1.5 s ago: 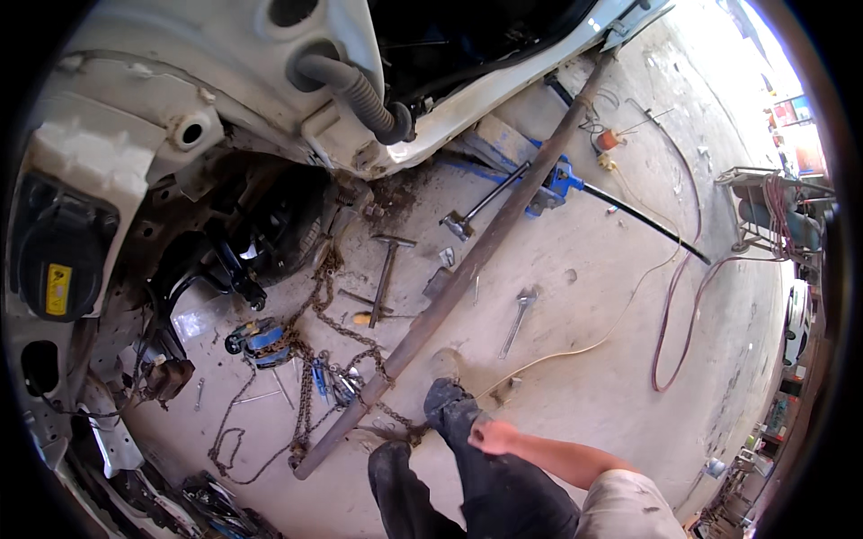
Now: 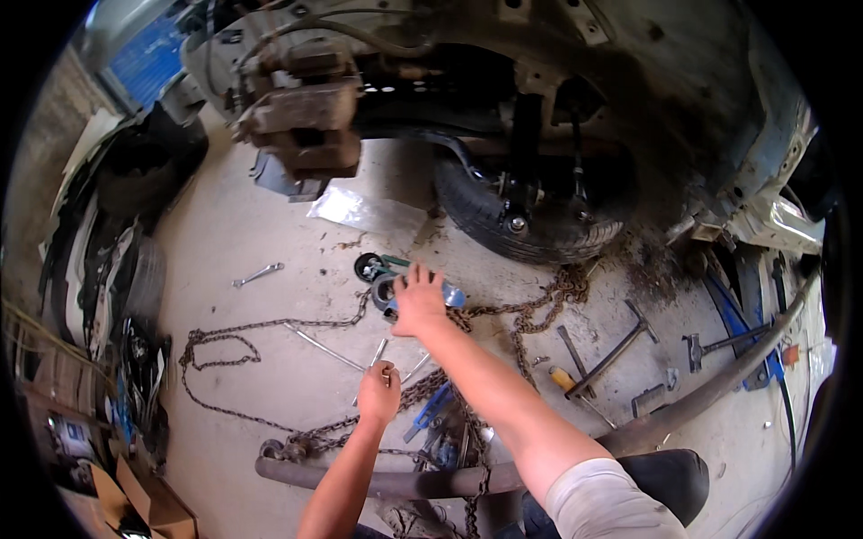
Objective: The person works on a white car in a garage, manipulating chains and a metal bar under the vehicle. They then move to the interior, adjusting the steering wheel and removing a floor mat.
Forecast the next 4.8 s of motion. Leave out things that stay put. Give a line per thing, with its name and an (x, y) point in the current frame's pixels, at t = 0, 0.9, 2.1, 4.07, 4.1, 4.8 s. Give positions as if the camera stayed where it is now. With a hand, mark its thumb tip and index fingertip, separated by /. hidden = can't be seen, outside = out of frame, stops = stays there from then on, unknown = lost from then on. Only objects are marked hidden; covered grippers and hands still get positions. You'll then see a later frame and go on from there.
blue chain hoist: (429, 296) (467, 352) (589, 317) (584, 358) (592, 356) (633, 299)
long rusty steel pipe: (645, 430) (645, 430) (645, 430) (584, 464) (579, 468) (675, 394)
left hand: (394, 372)/(388, 367) (421, 310)/(433, 310) (650, 266)/(635, 273) (285, 479)/(271, 487) (289, 475)/(274, 483) (455, 340)/(444, 336)
right hand: (396, 331)/(402, 277) (478, 390)/(511, 335) (578, 332)/(538, 306) (650, 315)/(639, 324) (655, 316)/(642, 326) (682, 272)/(672, 294)

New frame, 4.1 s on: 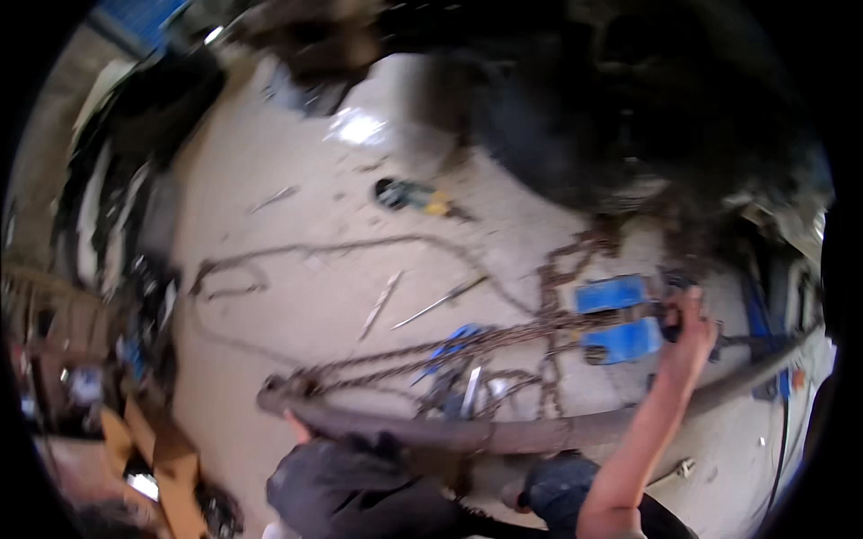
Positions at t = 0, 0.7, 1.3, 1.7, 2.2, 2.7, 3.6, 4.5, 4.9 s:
blue chain hoist: (618, 319) (662, 264) (660, 235) (615, 215) (641, 244) stops
long rusty steel pipe: (580, 431) (686, 372) (674, 362) (668, 350) (594, 380) (575, 388) (579, 394) (558, 352) (568, 360)
thin looped hoist hand chain: (256, 256) (256, 256) (256, 256) (256, 256) (256, 256) (256, 256) (355, 265) (177, 358) (247, 458)
left hand: (287, 418)/(273, 425) (467, 281)/(456, 275) (356, 292)/(364, 283) (241, 340)/(256, 326) (276, 360)/(295, 352) (275, 369)/(305, 372) (438, 285)/(431, 273) (195, 498)/(189, 494) (334, 502)/(334, 502)
right hand: (689, 287)/(674, 296) (724, 244)/(712, 266) (730, 214)/(712, 224) (709, 220)/(688, 202) (721, 241)/(716, 238) (627, 299)/(625, 296) (566, 355)/(552, 349) (547, 360)/(536, 352) (555, 361)/(540, 366)

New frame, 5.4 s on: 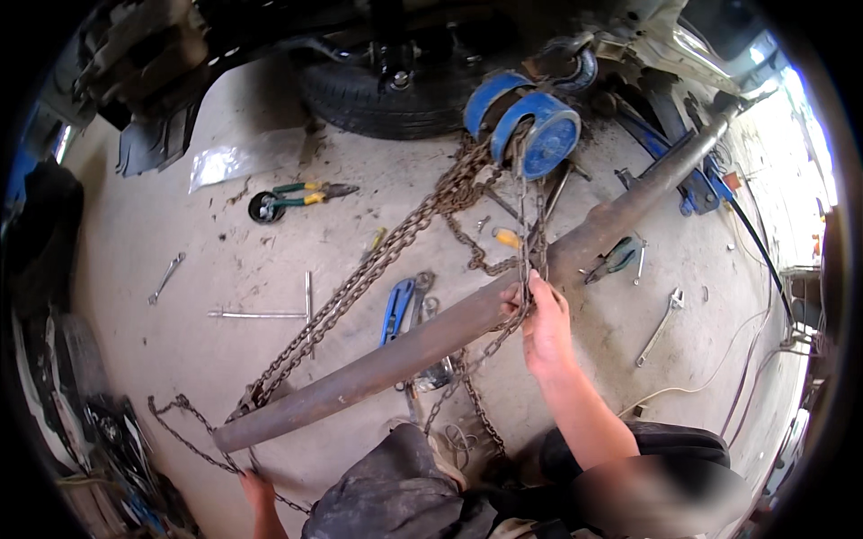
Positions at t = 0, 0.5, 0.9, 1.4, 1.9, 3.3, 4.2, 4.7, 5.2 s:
long rusty steel pipe: (537, 274) (524, 280) (531, 281) (588, 248) stops
thin looped hoist hand chain: (472, 364) (452, 367) (481, 380) (517, 386) (428, 398) (506, 299) (438, 275) (422, 290) (403, 325)
small metal hand tool: hidden hidden (391, 413) (410, 412) (303, 510) hidden hidden hidden hidden
left hand: (264, 480)/(252, 473) (330, 529)/(322, 523) (393, 421)/(383, 402) (419, 424)/(414, 416) (310, 518)/(313, 519) (399, 307)/(395, 298) (268, 476)/(268, 469) (249, 496)/(241, 490) (343, 390)/(336, 400)
right hand: (534, 272)/(521, 287) (498, 276)/(481, 283) (493, 282)/(470, 285) (533, 284)/(512, 298) (497, 257)/(477, 263) (422, 309)/(432, 312) (432, 267)/(423, 267) (380, 319)/(374, 329) (306, 457)/(299, 427)

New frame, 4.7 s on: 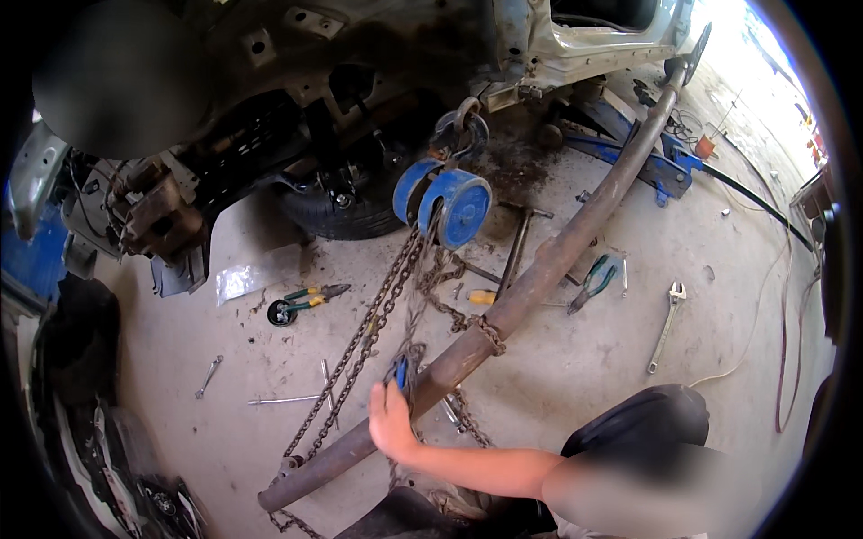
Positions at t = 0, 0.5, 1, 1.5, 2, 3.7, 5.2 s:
thin looped hoist hand chain: (405, 357) (378, 382) (393, 359) (376, 374) (385, 350) (380, 357) (387, 346)
left hand: outside (354, 443)/(351, 454) outside (304, 454)/(312, 453) (275, 535)/(272, 533) (289, 482)/(299, 483) (347, 424)/(355, 437)
right hand: (376, 386)/(376, 395) (337, 505)/(334, 484) (398, 325)/(381, 333) (314, 476)/(318, 479) (347, 424)/(331, 427) (347, 411)/(343, 430) (316, 506)/(320, 500)

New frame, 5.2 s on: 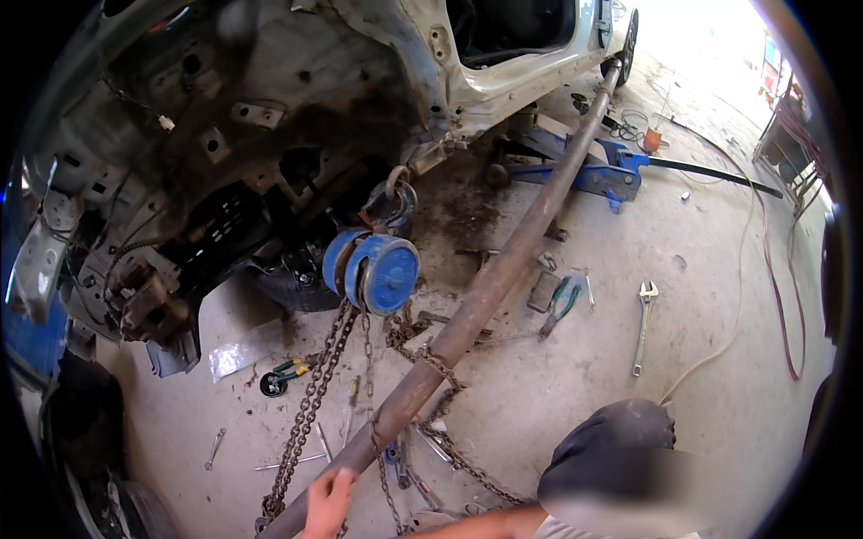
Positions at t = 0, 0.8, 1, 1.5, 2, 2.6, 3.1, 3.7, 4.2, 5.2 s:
long rusty steel pipe: (492, 286) (462, 303) (481, 291) (444, 296) (443, 297) (432, 283) (428, 277) (417, 269) (384, 269) (401, 270)
thin looped hoist hand chain: (371, 404) (362, 412) (369, 403) (353, 416) (349, 420) (342, 416) (347, 413) (331, 416) (307, 411) (335, 406)
left hand: (341, 477)/(352, 488) outside (338, 465)/(357, 475) outside (300, 517)/(310, 524) outside outside (292, 468)/(306, 483) outside (335, 365)/(341, 388)
right hand: outside (336, 474)/(339, 494) outside (349, 418)/(328, 434) (333, 464)/(338, 488) (345, 438)/(328, 448) (326, 459)/(329, 481) (357, 456)/(369, 465) (351, 353)/(330, 371) (338, 432)/(341, 426)

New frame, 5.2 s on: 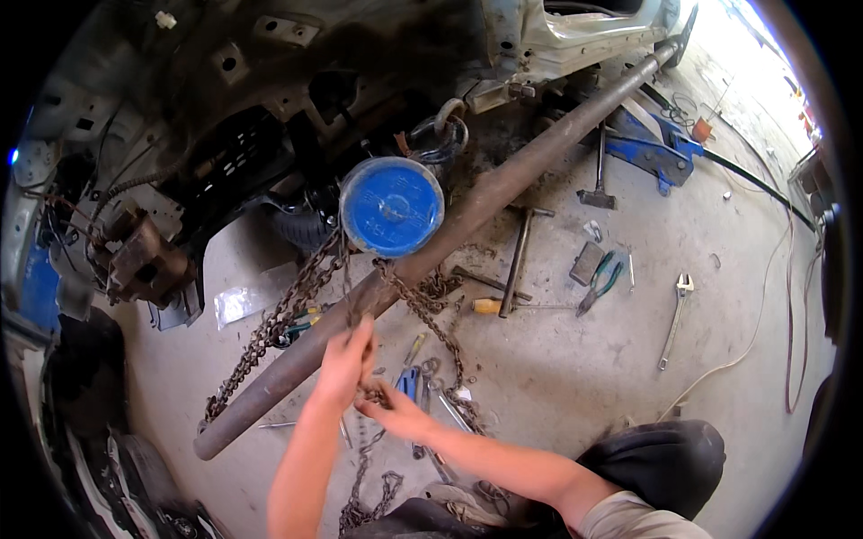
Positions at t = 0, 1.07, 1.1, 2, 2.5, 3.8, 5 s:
long rusty steel pipe: (461, 220) (441, 224) stops
thin looped hoist hand chain: (359, 371) (384, 359) (386, 361) (401, 366) (411, 362) (421, 351) (466, 343)
heavy rusty anchor chain: (409, 299) (409, 299) (409, 299) (300, 350) (343, 320) (348, 337) (272, 436)
left hand: (364, 325)/(369, 352) (355, 395)/(354, 389) (370, 374)/(369, 367) (310, 347)/(317, 356) (319, 351)/(317, 350) (410, 385)/(420, 380) (207, 323)/(203, 337)
right hand: (359, 399)/(361, 389) (380, 379)/(369, 384) (381, 382)/(370, 386) (392, 394)/(378, 385) (409, 395)/(390, 387) (434, 375)/(411, 381) (485, 343)/(455, 354)

